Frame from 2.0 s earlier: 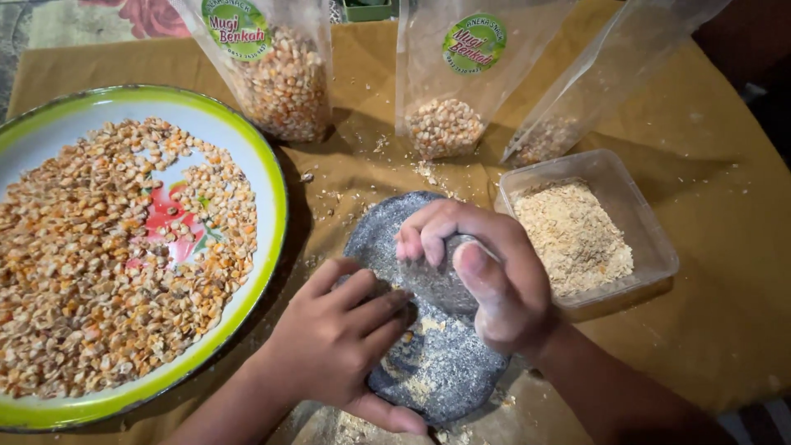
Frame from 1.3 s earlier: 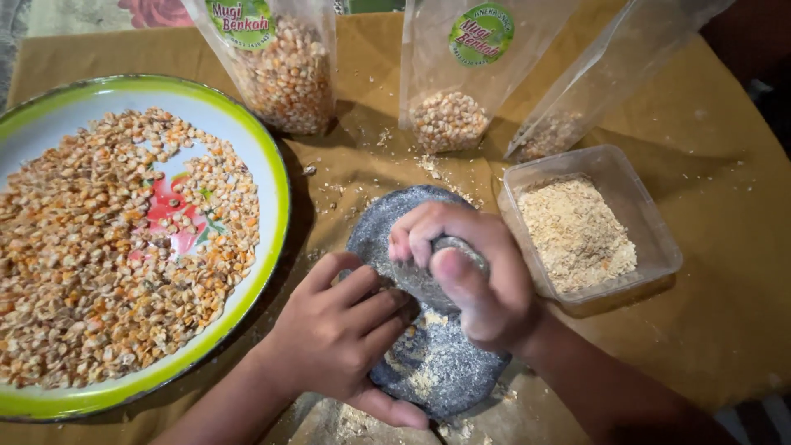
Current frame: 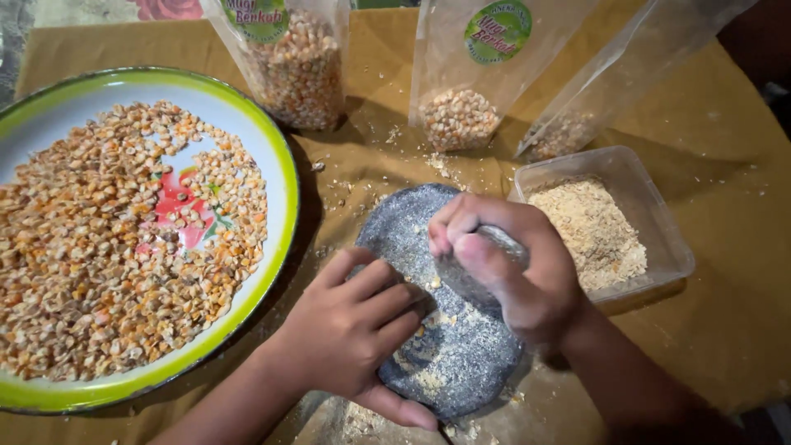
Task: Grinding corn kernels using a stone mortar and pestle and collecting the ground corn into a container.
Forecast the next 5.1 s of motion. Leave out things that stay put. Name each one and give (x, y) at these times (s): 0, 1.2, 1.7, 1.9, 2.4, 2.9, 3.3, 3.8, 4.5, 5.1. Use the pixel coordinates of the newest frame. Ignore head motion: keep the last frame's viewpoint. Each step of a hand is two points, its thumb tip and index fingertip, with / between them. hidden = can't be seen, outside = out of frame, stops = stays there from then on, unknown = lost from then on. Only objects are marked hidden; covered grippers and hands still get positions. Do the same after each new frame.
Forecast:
rounded grey stone pestle: (480, 266) (484, 259) (489, 260) (479, 264) (456, 270) (464, 267) (455, 275) (479, 280) (463, 299) (464, 297)
left hand: (438, 435)/(410, 319) (433, 436)/(425, 318) (433, 437)/(433, 315) (432, 437)/(437, 313) (437, 441)/(416, 322) outside/(403, 311) outside/(391, 318) outside/(405, 321) (426, 441)/(399, 325) (431, 439)/(396, 325)
right hand: (461, 236)/(453, 266) (495, 226)/(472, 255) (512, 227)/(483, 258) (485, 238)/(467, 266) (446, 243)/(436, 272) (489, 247)/(457, 264) (451, 258)/(441, 281) (515, 308)/(484, 296) (435, 309)/(462, 315) (444, 310)/(464, 315)

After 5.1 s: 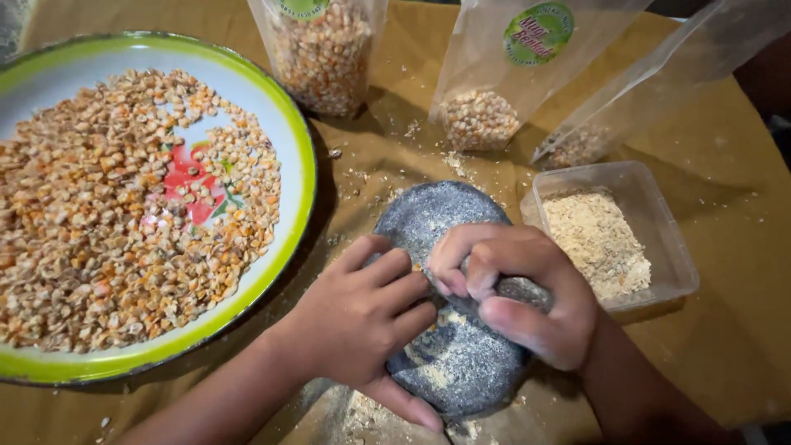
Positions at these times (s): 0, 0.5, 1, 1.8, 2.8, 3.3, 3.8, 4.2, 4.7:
rounded grey stone pestle: (501, 294) (521, 292) (509, 284) (536, 246) (508, 258) (495, 268) (509, 266) (511, 268) (497, 266)
left hand: (443, 436)/(410, 319) (440, 442)/(410, 320) (444, 439)/(408, 323) (442, 434)/(449, 297) (436, 440)/(445, 300) stops
right hand: (485, 305)/(493, 313) (547, 312)/(518, 311) (502, 287)/(488, 290) (621, 192)/(565, 231) (491, 276)/(496, 251) (473, 290)/(479, 266) (489, 292)/(498, 267) (494, 294)/(501, 269) (475, 289)/(483, 267)

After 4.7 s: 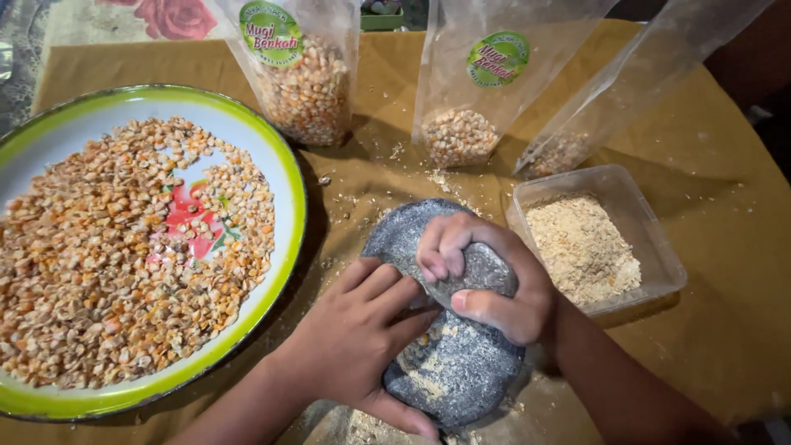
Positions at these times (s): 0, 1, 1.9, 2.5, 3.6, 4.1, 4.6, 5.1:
rounded grey stone pestle: (472, 277) (476, 272) (471, 259) (474, 270) (466, 282) (467, 288) (469, 283) (468, 281)
left hand: outside/(433, 314) outside/(433, 309) outside/(421, 328) (434, 442)/(423, 323) (437, 441)/(411, 334) stops
right hand: (454, 300)/(458, 279) (458, 293)/(466, 268) (462, 284)/(462, 257) (459, 297)/(460, 272) (449, 306)/(451, 285) stops

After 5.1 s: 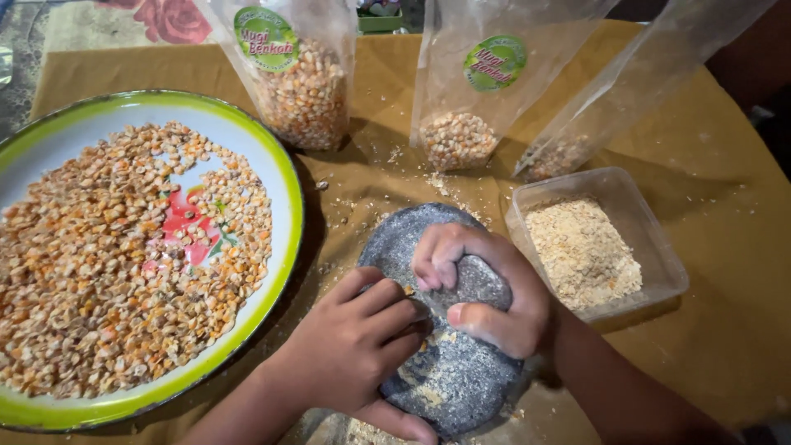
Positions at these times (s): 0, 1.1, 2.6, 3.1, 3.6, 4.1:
rounded grey stone pestle: (467, 288) (466, 294) (457, 258) (450, 264) (468, 267) (470, 268)
left hand: outside/(414, 340) outside/(407, 345) outside/(432, 310) (425, 441)/(427, 316) (424, 442)/(428, 325) outside/(409, 328)
right hand: (449, 315)/(452, 292) (445, 320)/(445, 296) (447, 274)/(445, 256) (427, 272)/(398, 245) (445, 266)/(434, 264) (449, 265)/(441, 257)

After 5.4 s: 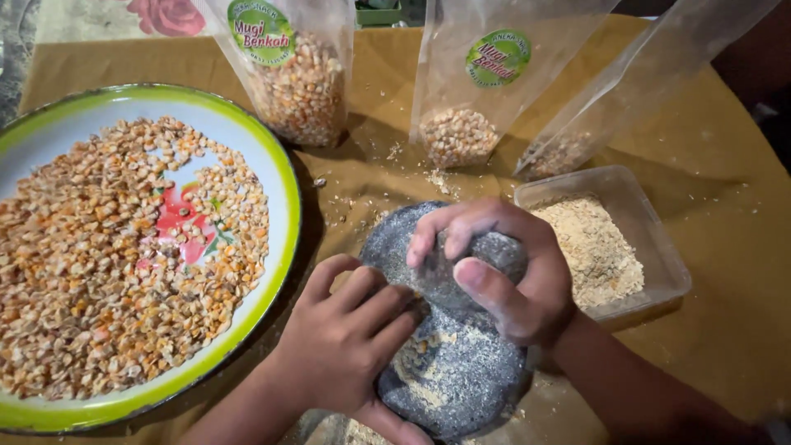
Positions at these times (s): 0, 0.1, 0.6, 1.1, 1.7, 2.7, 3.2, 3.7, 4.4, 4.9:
rounded grey stone pestle: (471, 272) (461, 272) (481, 270) (456, 272) (453, 270) (496, 261) (491, 259) (492, 273) stops
left hand: outside/(409, 318) outside/(406, 322) outside/(399, 338) outside/(396, 346) outside/(396, 347) outside/(446, 320) (416, 435)/(416, 261) (418, 434)/(424, 286) (244, 222)/(237, 168) (266, 243)/(253, 258)
right hand: (457, 266)/(446, 258) (434, 269)/(430, 264) (498, 258)/(483, 251) (433, 269)/(424, 264) (422, 261)/(423, 260) (465, 257)/(465, 250) (479, 263)/(448, 234) (481, 269)/(491, 263) stops

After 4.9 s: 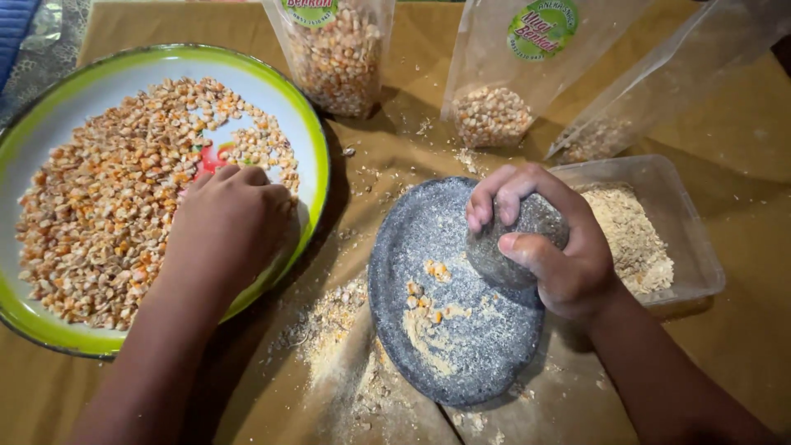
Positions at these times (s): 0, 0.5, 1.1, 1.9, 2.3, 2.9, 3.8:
rounded grey stone pestle: (515, 240) (514, 239) (515, 239) (529, 228) (523, 233) (493, 218) (503, 215)
handful of corn kernels: (279, 204) (264, 212) (429, 300) (425, 285) (424, 279) (420, 283) (417, 283)
left hand: (291, 206)/(278, 220) (285, 199)/(297, 202) (438, 346)/(452, 277) (430, 433)/(449, 305) (455, 430)/(463, 314) (456, 421)/(481, 304) (449, 366)/(481, 298)
right hand: (505, 242)/(511, 230) (504, 240)/(506, 228) (505, 240)/(503, 225) (517, 218)/(509, 195) (516, 228)/(499, 207) (473, 207)/(468, 192) (490, 211)/(480, 190)

